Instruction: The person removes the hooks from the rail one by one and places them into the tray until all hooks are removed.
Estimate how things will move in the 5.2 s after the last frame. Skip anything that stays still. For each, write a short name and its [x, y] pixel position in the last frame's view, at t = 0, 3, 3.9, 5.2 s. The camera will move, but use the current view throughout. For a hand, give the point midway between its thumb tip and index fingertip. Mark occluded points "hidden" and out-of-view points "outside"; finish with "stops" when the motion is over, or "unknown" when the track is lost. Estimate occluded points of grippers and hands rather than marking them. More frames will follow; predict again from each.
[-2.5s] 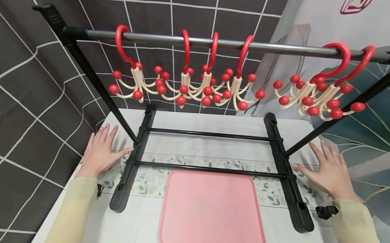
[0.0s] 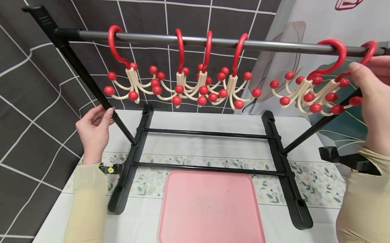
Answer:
red and cream multi-prong hook: [331, 87] hidden [292, 140] [221, 163]

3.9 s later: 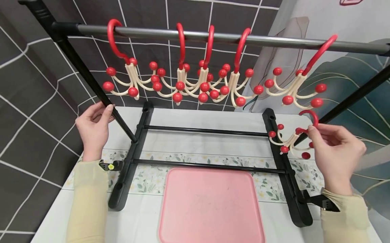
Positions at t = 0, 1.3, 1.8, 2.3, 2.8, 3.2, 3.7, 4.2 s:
red and cream multi-prong hook: [293, 138] [221, 161] [206, 172] [197, 178] [193, 179] [190, 183] [186, 184] [186, 184]
right hand: [319, 124] [235, 154] [217, 164] [207, 169] [202, 171] [197, 176] [194, 179] [195, 178]

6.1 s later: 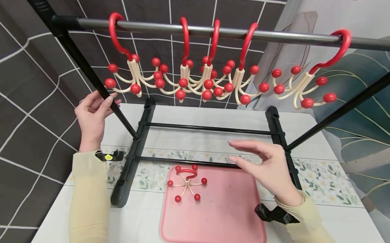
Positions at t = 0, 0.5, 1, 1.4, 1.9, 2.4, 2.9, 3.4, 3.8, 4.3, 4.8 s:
red and cream multi-prong hook: [305, 80] [305, 80] [305, 80] [305, 80] [305, 76] [314, 80] [325, 72] [324, 86] [322, 99] [294, 131] [256, 156]
right hand: [235, 152] [275, 133] [348, 76] [362, 52] [354, 50] [356, 50] [372, 41] unknown

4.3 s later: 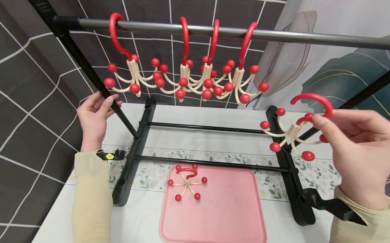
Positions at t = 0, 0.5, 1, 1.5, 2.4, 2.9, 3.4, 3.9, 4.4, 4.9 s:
red and cream multi-prong hook: [294, 130] [256, 155] [234, 167] [223, 178] [214, 183] stops
right hand: [330, 115] [278, 146] [251, 161] [236, 173] [226, 180] [224, 181] [234, 160] [271, 113] [267, 64] [246, 51]

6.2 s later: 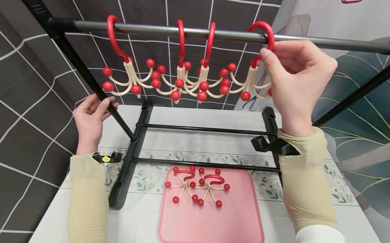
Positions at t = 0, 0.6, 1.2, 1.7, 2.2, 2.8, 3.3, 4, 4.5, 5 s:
red and cream multi-prong hook: hidden [264, 73] [272, 95] [258, 127] [244, 157] [237, 178] [238, 185] [234, 187] stops

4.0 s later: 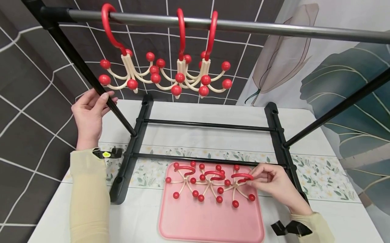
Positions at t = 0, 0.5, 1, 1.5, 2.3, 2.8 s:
right hand: [254, 182] [252, 179] [257, 163] [262, 125] [258, 77] [235, 60]

